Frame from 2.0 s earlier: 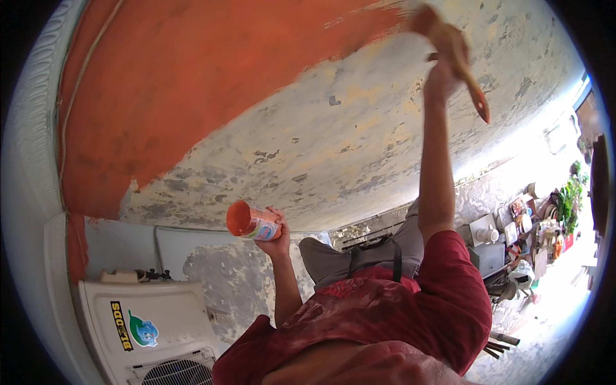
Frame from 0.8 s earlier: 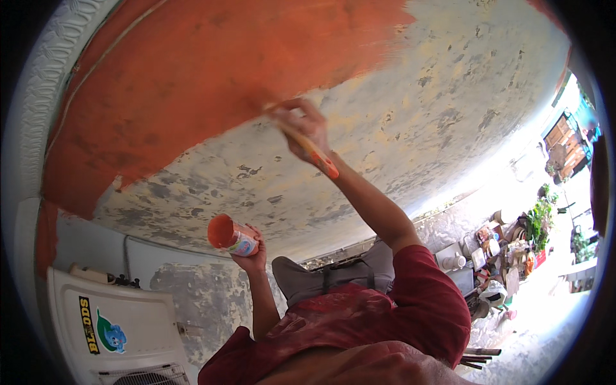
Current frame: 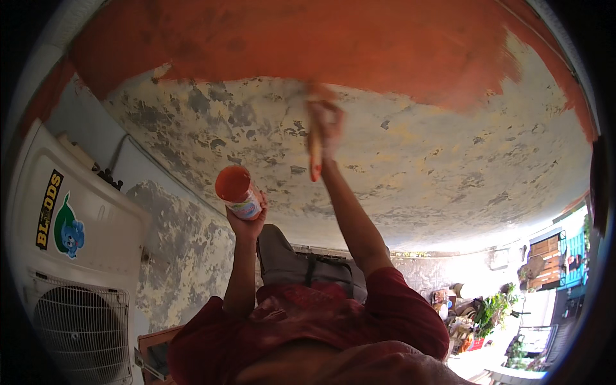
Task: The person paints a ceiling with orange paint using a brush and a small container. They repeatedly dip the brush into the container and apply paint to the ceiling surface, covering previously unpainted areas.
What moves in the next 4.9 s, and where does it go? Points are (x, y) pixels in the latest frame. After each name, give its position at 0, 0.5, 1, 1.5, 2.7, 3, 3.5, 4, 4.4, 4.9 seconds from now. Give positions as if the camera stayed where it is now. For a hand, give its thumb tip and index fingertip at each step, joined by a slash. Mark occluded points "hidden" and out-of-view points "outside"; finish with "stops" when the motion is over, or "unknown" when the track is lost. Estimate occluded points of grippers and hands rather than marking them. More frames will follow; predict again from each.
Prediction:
wooden-handled paintbrush: (315, 130) (470, 157) (349, 174) (314, 190) (339, 189) (339, 188) (338, 203) (356, 188) (333, 172) (253, 119)
small container of orange paint: (239, 192) (237, 195) (291, 205) (303, 215) (312, 209) (317, 207) (319, 206) (319, 203) (295, 191) (228, 166)
left hand: (226, 198)/(246, 186) (222, 203)/(241, 188) (266, 204)/(286, 192) (277, 207)/(297, 198) (286, 201)/(310, 194) (291, 198)/(315, 191) (295, 197)/(319, 190) (293, 196)/(318, 189) (275, 188)/(294, 178) (211, 174)/(225, 159)
right hand: (319, 116)/(322, 107) (467, 139)/(474, 138) (350, 173)/(345, 156) (299, 197)/(302, 189) (336, 184)/(338, 180) (330, 185)/(333, 183) (335, 208)/(326, 197) (352, 187)/(356, 178) (342, 162)/(340, 155) (272, 112)/(262, 110)

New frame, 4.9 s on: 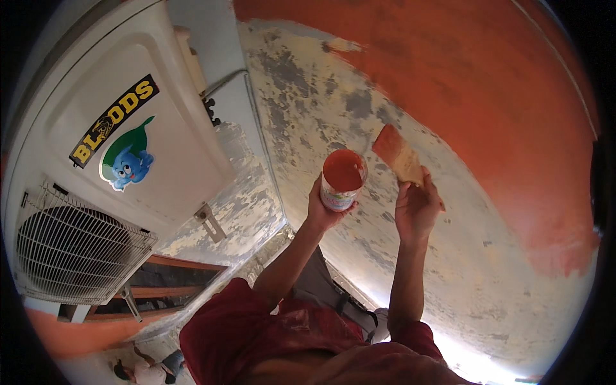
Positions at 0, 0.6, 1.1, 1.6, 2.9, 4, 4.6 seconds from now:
wooden-handled paintbrush: (409, 168) (262, 50) (240, 36) (229, 35) (309, 71) (233, 33) (313, 67)
small container of orange paint: (343, 179) (289, 161) (280, 164) (273, 163) (271, 166) (258, 162) (262, 165)
left hand: (321, 174)/(344, 170) (270, 160)/(286, 152) (263, 162)/(278, 153) (256, 162)/(273, 153) (258, 165)/(277, 157) (246, 161)/(263, 154) (248, 164)/(265, 157)
right hand: (431, 178)/(422, 167) (258, 57)/(256, 50) (240, 42)/(238, 35) (230, 41)/(228, 34) (287, 89)/(296, 69) (230, 46)/(230, 35) (294, 75)/(298, 66)

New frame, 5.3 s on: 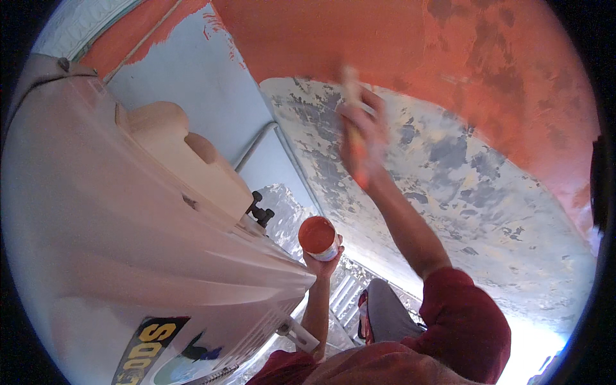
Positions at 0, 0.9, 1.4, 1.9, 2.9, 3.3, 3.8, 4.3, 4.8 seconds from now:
wooden-handled paintbrush: (353, 117) (545, 205) (324, 89) (542, 198) (282, 103) (286, 115) (260, 90) (286, 106) (481, 195)
small container of orange paint: (319, 238) (333, 234) (333, 235) (335, 237) (323, 243) (324, 247) (321, 246) (325, 247) (333, 244)
left hand: (304, 242)/(322, 226) (319, 236)/(339, 223) (319, 238)/(339, 225) (320, 238)/(340, 224) (310, 247)/(328, 231) (308, 248)/(326, 235) (307, 249)/(324, 234) (310, 250)/(327, 236) (318, 245)/(336, 232)
right hand: (345, 120)/(349, 109) (536, 204)/(540, 197) (325, 112)/(317, 81) (522, 183)/(529, 176) (280, 104)/(272, 93) (277, 125)/(273, 110) (259, 103)/(253, 90) (286, 115)/(279, 102) (459, 191)/(466, 184)

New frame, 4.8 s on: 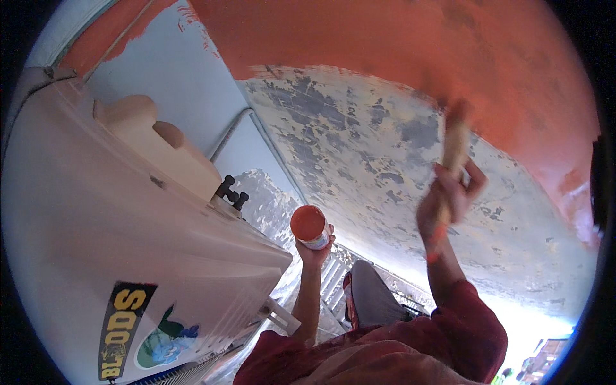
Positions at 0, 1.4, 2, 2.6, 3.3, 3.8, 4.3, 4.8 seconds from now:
wooden-handled paintbrush: (451, 171) (234, 101) (325, 115) (322, 120) (420, 170) (256, 102) (550, 252) (435, 175)
small container of orange paint: (311, 227) (298, 240) (300, 236) (314, 242) (304, 249) (306, 253) (334, 239) (362, 249)
left hand: (297, 230)/(314, 216) (285, 242)/(301, 229) (288, 237)/(305, 225) (302, 241)/(322, 228) (289, 249)/(309, 236) (293, 254)/(309, 241) (321, 239)/(340, 228) (351, 250)/(372, 238)
right hand: (428, 168)/(434, 160) (238, 112)/(230, 101) (325, 123)/(321, 113) (317, 134)/(314, 120) (391, 155)/(394, 156) (258, 111)/(252, 102) (545, 240)/(543, 236) (438, 183)/(437, 179)

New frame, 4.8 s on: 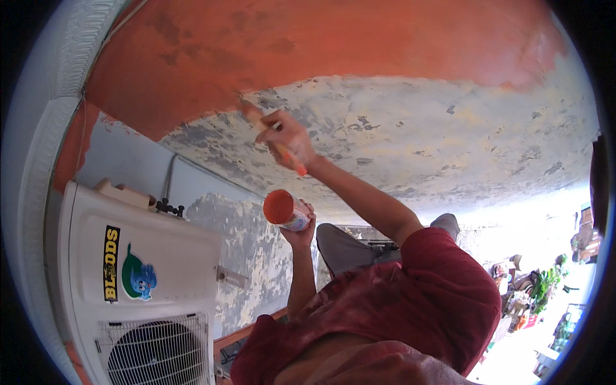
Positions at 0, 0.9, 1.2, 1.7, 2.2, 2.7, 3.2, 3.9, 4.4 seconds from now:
wooden-handled paintbrush: (268, 133) (499, 163) (462, 179) (426, 184) (439, 182) (436, 187) (438, 187) (427, 182) (377, 133)
small container of orange paint: (287, 211) (387, 183) (402, 196) (405, 199) (405, 197) (407, 198) (405, 197) (391, 198) (325, 189)
left hand: (278, 215)/(291, 200) (365, 180)/(387, 170) (376, 189)/(399, 178) (380, 189)/(404, 182) (378, 189)/(401, 178) (380, 190)/(406, 181) (376, 190)/(400, 180) (364, 191)/(386, 179) (306, 193)/(323, 179)
right hand: (276, 136)/(268, 135) (510, 163)/(508, 156) (459, 174)/(464, 169) (412, 189)/(421, 182) (433, 180)/(439, 175) (430, 185)/(433, 181) (442, 180)/(443, 180) (422, 187)/(421, 180) (391, 136)/(380, 128)

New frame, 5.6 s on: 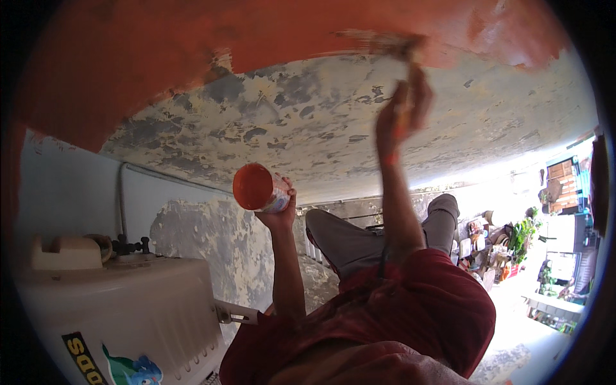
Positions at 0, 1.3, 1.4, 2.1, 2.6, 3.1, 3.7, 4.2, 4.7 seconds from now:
wooden-handled paintbrush: (409, 87) (285, 96) (392, 81) (406, 107) (528, 109) (519, 97) (371, 109) (514, 104) (359, 88)
small container of orange paint: (261, 189) (250, 208) (254, 204) (295, 188) (330, 173) (322, 171) (304, 184) (293, 195) (267, 217)
left hand: (250, 195)/(265, 174) (242, 213)/(254, 193) (246, 211)/(259, 190) (290, 191)/(304, 170) (325, 177)/(336, 160) (318, 175)/(328, 156) (300, 188)/(310, 169) (286, 201)/(298, 180) (261, 221)/(270, 200)
right hand: (403, 82)/(420, 70) (273, 97)/(270, 72) (386, 83)/(395, 63) (402, 97)/(409, 74) (521, 102)/(529, 99) (516, 99)/(515, 89) (372, 112)/(373, 79) (494, 90)/(510, 87) (338, 91)/(339, 60)

